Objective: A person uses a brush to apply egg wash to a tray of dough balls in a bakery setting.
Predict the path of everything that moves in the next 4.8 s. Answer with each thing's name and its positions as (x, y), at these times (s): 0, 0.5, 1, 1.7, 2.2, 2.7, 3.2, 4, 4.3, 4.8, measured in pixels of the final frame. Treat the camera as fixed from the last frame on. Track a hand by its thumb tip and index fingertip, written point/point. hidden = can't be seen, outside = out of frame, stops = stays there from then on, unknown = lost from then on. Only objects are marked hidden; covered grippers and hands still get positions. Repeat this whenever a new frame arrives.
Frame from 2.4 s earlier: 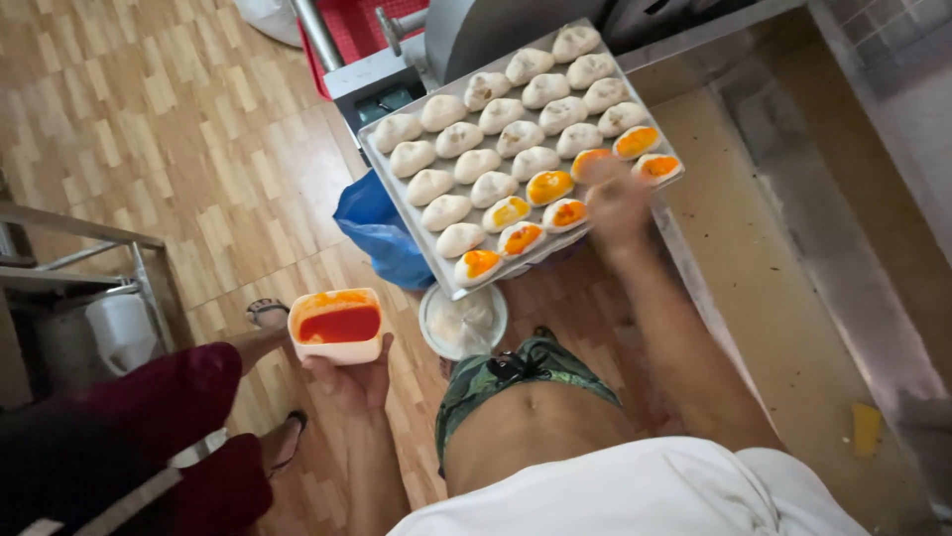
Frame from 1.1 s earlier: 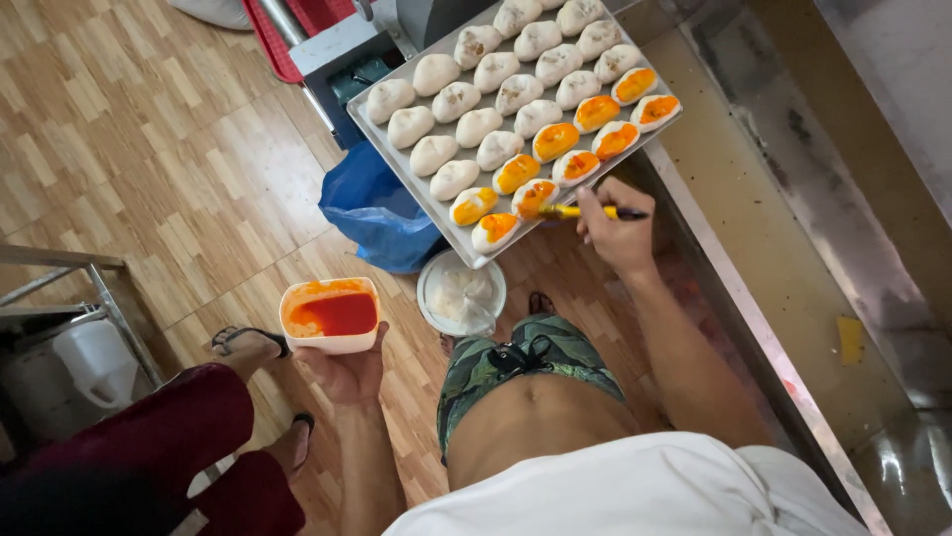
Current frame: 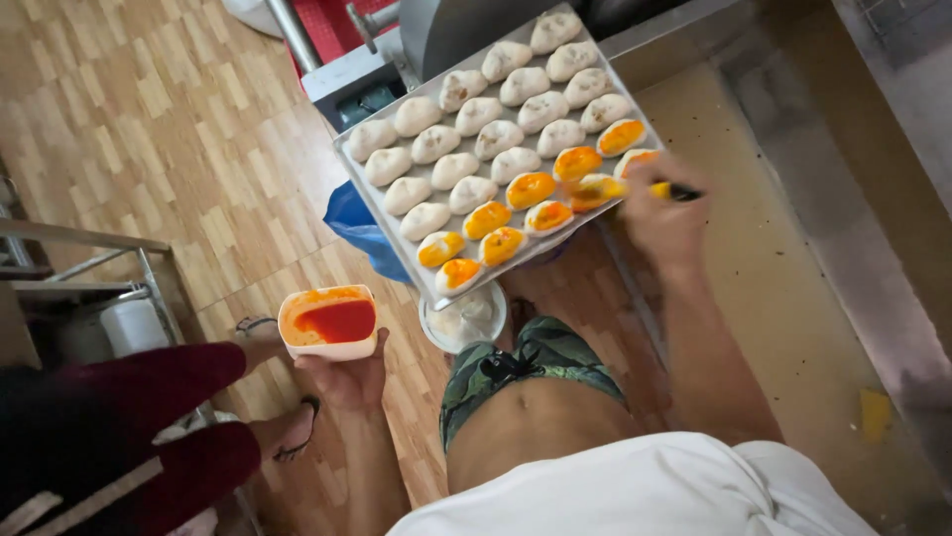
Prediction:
white plastic tub of egg wash: (329, 325) (375, 309) (362, 306) (372, 324) (358, 326) (349, 337) (299, 353) (266, 352) (260, 350) (254, 342)
yellow and black pastry brush: (643, 189) (699, 160) (690, 141) (621, 157) (643, 163) (717, 131) (461, 295) (499, 212) (411, 285) (508, 260)
left hand: (285, 358)/(317, 305) (336, 341)/(365, 296) (329, 333)/(355, 284) (355, 363)/(356, 300) (341, 368)/(346, 306) (331, 380)/(337, 311) (256, 392)/(291, 331) (212, 386)/(260, 332) (205, 382)/(250, 328) (205, 370)/(246, 318)
right hand: (631, 174)/(634, 192) (694, 137)/(691, 162) (696, 123)/(691, 146) (626, 137)/(627, 154) (647, 148)/(648, 163) (726, 105)/(727, 143) (447, 291)/(460, 305) (491, 189)/(494, 212) (401, 272)/(400, 280) (512, 243)/(518, 253)

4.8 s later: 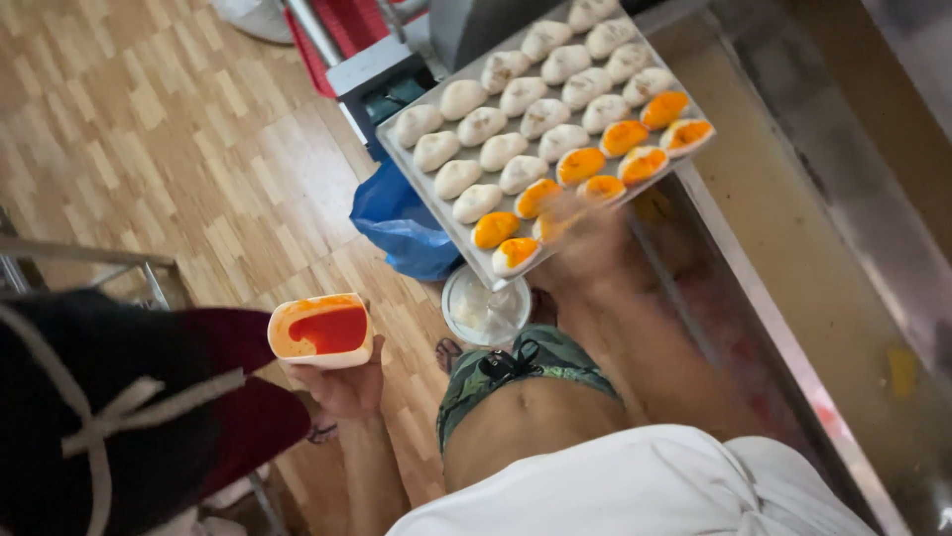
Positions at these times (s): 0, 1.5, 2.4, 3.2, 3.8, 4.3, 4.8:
white plastic tub of egg wash: (321, 331) (344, 302) (330, 310) (411, 274) (410, 287) (397, 272) (389, 277)
yellow and black pastry brush: (573, 231) (665, 212) (554, 261) (757, 136) (786, 124) (778, 155) (787, 121)
left hand: (279, 361)/(310, 308) (299, 335)/(338, 280) (290, 341)/(325, 292) (384, 305)/(401, 253) (400, 327)/(394, 268) (379, 314)/(385, 248) (374, 318)/(380, 250)
right hand: (577, 214)/(582, 223) (659, 199)/(660, 231) (543, 261)/(547, 265) (741, 118)/(742, 142) (774, 110)/(782, 139) (781, 145)/(776, 178) (784, 103)/(786, 133)

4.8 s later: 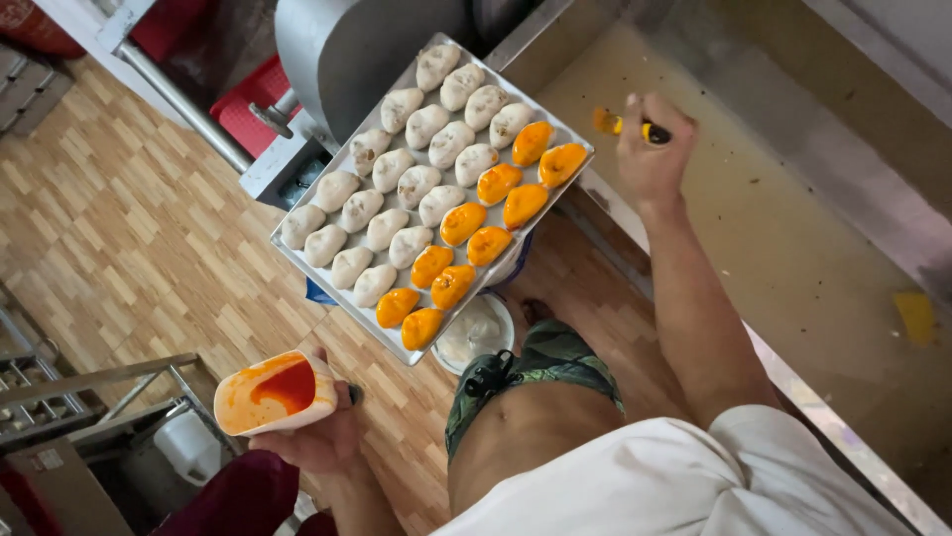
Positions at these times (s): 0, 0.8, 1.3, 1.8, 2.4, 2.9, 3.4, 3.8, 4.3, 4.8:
white plastic tub of egg wash: (275, 393) (299, 409) (306, 428) (241, 420) (228, 380) (263, 389) (262, 395) (267, 372) (300, 332) (297, 322)
yellow and black pastry brush: (631, 128) (516, 214) (428, 359) (568, 193) (488, 250) (517, 158) (485, 152) (336, 326) (327, 326) (336, 336)
left hand: (256, 443)/(267, 366) (288, 460)/(286, 387) (282, 474)/(299, 410) (207, 468)/(238, 401) (184, 420)/(220, 360) (218, 434)/(245, 375) (213, 446)/(238, 379) (214, 409)/(238, 350) (249, 357)/(281, 310) (244, 343)/(276, 307)
right hand: (623, 110)/(632, 141) (513, 208)/(518, 217) (416, 351)/(417, 350) (611, 175)/(607, 171) (476, 232)/(481, 245) (495, 141)/(503, 167) (476, 136)/(481, 141) (316, 304)/(338, 331) (312, 307)/(335, 320) (330, 338)/(332, 332)

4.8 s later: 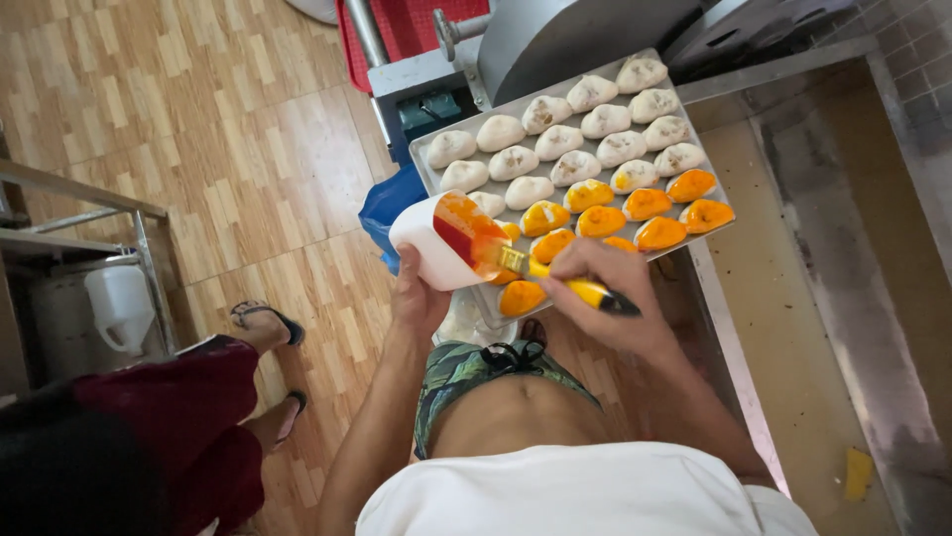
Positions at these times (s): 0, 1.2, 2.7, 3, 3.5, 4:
white plastic tub of egg wash: (449, 241) (365, 267) (347, 281) (344, 277) (347, 282) (356, 288)
yellow and black pastry brush: (556, 277) (542, 248) (513, 262) (723, 167) (732, 138) (757, 147)
left hand: (395, 236)/(431, 217) (300, 279)/(344, 238) (299, 298)/(339, 260) (304, 301)/(340, 251) (311, 308)/(342, 252) (322, 313)/(357, 258)
right hand: (547, 275)/(556, 272) (530, 230)/(538, 248) (516, 246)/(515, 250) (716, 149)/(717, 176) (721, 125)/(714, 127) (751, 127)/(744, 132)

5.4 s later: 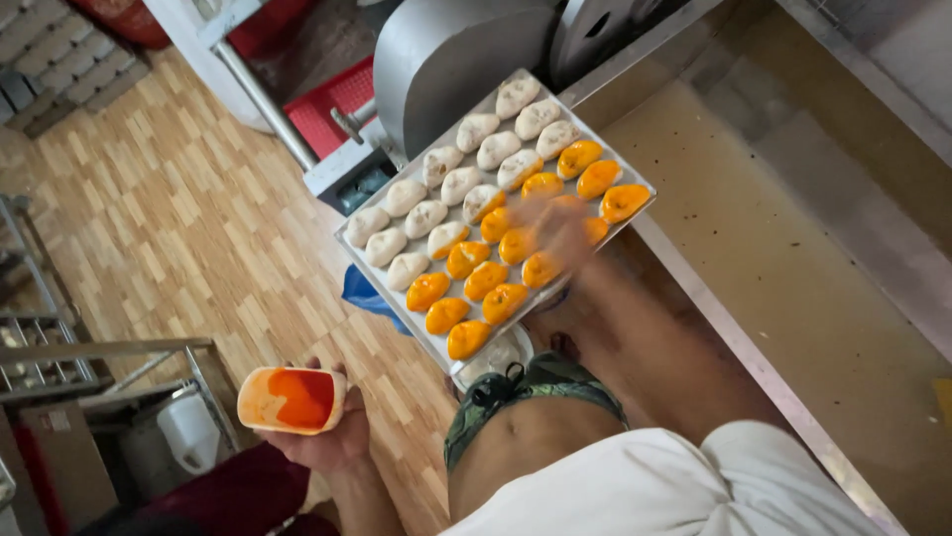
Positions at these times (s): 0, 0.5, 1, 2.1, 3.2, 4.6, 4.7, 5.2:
white plastic tub of egg wash: (293, 400) (294, 392) (298, 393) (270, 391) (322, 297) (340, 281) (342, 280) (329, 306)
yellow and black pastry brush: (538, 220) (499, 279) (450, 328) (422, 308) (365, 273) (417, 275) (432, 257) (462, 237)
left hand: (261, 431)/(290, 369) (257, 424)/(293, 365) (261, 420)/(292, 371) (230, 411)/(258, 377) (270, 308)/(310, 279) (283, 287)/(334, 266) (282, 287)/(334, 266) (270, 315)/(314, 288)
right hand: (549, 214)/(538, 224) (492, 263)/(505, 270) (448, 326)/(433, 325) (418, 301)/(410, 289) (350, 251)/(362, 267) (413, 282)/(407, 276) (434, 255)/(432, 255) (459, 219)/(463, 233)

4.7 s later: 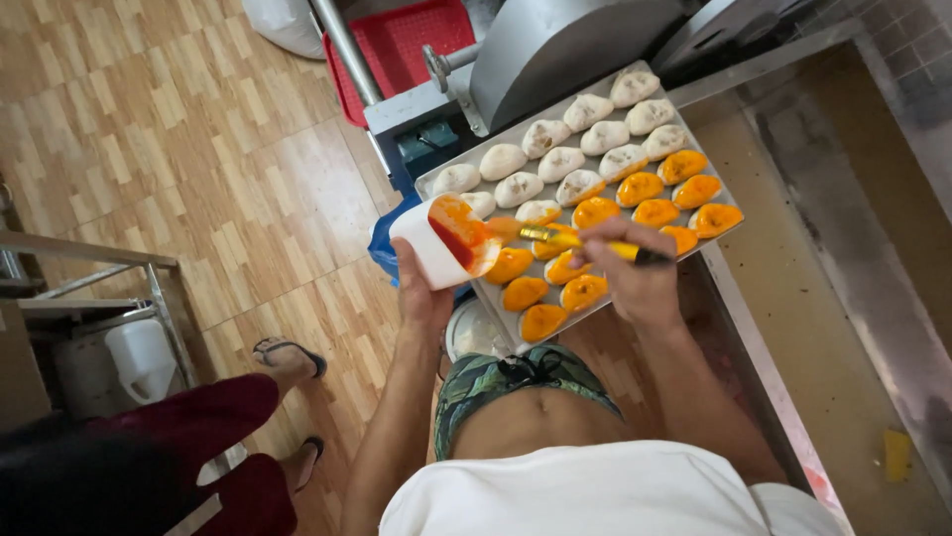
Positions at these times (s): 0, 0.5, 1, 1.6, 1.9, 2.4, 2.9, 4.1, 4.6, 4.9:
white plastic tub of egg wash: (445, 241) (415, 263) (383, 274) (381, 279) (380, 283) (382, 285) (361, 293) (350, 305) (346, 305) (338, 303)
yellow and black pastry brush: (580, 243) (580, 225) (621, 200) (647, 190) (709, 144) (625, 162) (529, 210) (582, 185) (536, 166) (511, 194)
left hand: (386, 235)/(434, 224) (354, 261)/(400, 241) (328, 279)/(373, 257) (330, 282)/(373, 263) (327, 286)/(371, 264) (331, 289)/(373, 268) (311, 306)/(353, 278) (297, 315)/(338, 290) (297, 316)/(339, 292) (299, 325)/(329, 284)
right hand: (584, 241)/(580, 241) (583, 206)/(582, 221) (632, 183)/(627, 193) (638, 182)/(637, 179) (694, 146)/(692, 144) (620, 160)/(619, 162) (518, 217)/(518, 217) (634, 181)/(633, 183) (524, 163)/(518, 177) (527, 196)/(521, 187)

